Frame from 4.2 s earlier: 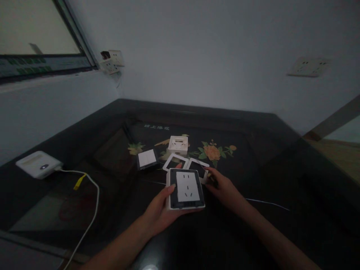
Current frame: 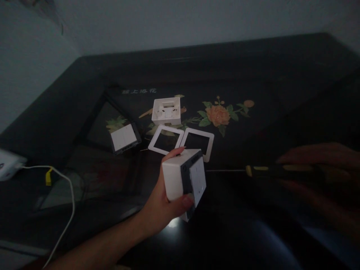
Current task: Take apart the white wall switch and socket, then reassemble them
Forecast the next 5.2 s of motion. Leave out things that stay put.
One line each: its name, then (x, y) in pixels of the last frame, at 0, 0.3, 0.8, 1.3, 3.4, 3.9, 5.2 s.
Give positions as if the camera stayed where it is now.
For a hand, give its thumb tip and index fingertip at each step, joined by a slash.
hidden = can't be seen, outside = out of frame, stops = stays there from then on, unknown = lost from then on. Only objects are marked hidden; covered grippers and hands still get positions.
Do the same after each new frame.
white socket back box: (174, 180) (173, 179) (170, 174) stops
yellow and black screwdriver: (270, 171) (271, 171) (273, 177) (276, 172) (275, 175) stops
left hand: (196, 195)/(181, 149) (195, 196)/(180, 151) (186, 184)/(177, 148) (189, 187)/(180, 150) stops
right hand: (279, 186)/(287, 162) (280, 172)/(273, 157) (277, 185)/(280, 159) (283, 184)/(285, 153) (288, 171)/(279, 153) (280, 184)/(287, 168) (284, 178)/(281, 150)

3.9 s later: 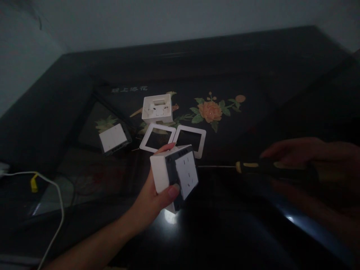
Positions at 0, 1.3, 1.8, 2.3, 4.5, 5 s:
five-hole socket panel with dark rim: (185, 175) (185, 175) (185, 175) (185, 176) (196, 171) (209, 186)
white socket back box: (161, 174) (161, 174) (160, 174) (161, 175) (177, 175) (207, 206)
yellow and black screwdriver: (263, 167) (263, 167) (262, 166) hidden (297, 157) (247, 179)
left hand: (177, 185)/(170, 147) (179, 187)/(170, 148) (178, 185)/(171, 147) (179, 186)/(171, 148) (188, 177)/(183, 153) (192, 187)/(197, 160)
right hand: (267, 176)/(273, 160) (270, 170)/(268, 142) (272, 169)/(266, 147) unknown

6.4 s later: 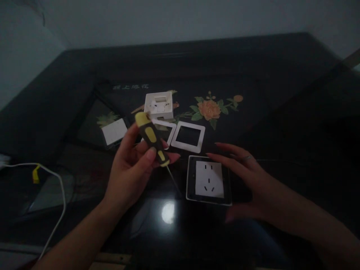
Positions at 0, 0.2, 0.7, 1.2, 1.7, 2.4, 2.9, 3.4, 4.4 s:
yellow and black screwdriver: (155, 144) (147, 140) (147, 150) (148, 166) (215, 171) hidden hidden (201, 156) (200, 152)
left hand: (158, 150)/(147, 119) (155, 145)/(115, 107) (161, 157)/(112, 124) (171, 173)/(117, 147) unknown
right hand: (218, 212)/(208, 157) (221, 202)/(202, 160) (222, 199)/(201, 160) (221, 198)/(201, 159) (221, 198)/(200, 160) (221, 198)/(200, 163) stops

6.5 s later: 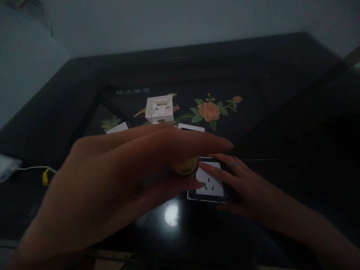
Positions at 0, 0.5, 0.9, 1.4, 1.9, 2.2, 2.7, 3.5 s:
yellow and black screwdriver: (185, 166) (175, 158) (187, 160) (183, 158) (192, 172) (193, 169) (194, 164) (193, 170)
left hand: (196, 171)/(218, 146) (190, 169)/(209, 141) (198, 174)/(223, 137) (204, 173)/(208, 148) (210, 180)/(249, 159) (198, 171)/(227, 152) (197, 171)/(221, 143) (201, 185)/(234, 146)

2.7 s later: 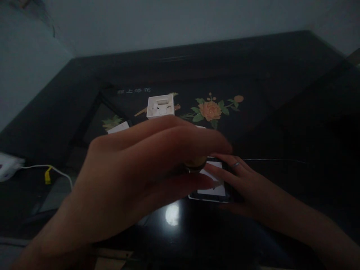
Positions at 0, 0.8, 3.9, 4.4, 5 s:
yellow and black screwdriver: hidden hidden (140, 122) (164, 154) (153, 161)
left hand: (198, 170)/(223, 141) (203, 184)/(237, 144) (149, 126)/(143, 90) (166, 159)/(177, 148) (169, 164)/(180, 153)
right hand: (224, 196)/(201, 163) (223, 195)/(201, 163) (218, 198)/(199, 176) (217, 200)/(206, 183) (216, 200)/(209, 187)

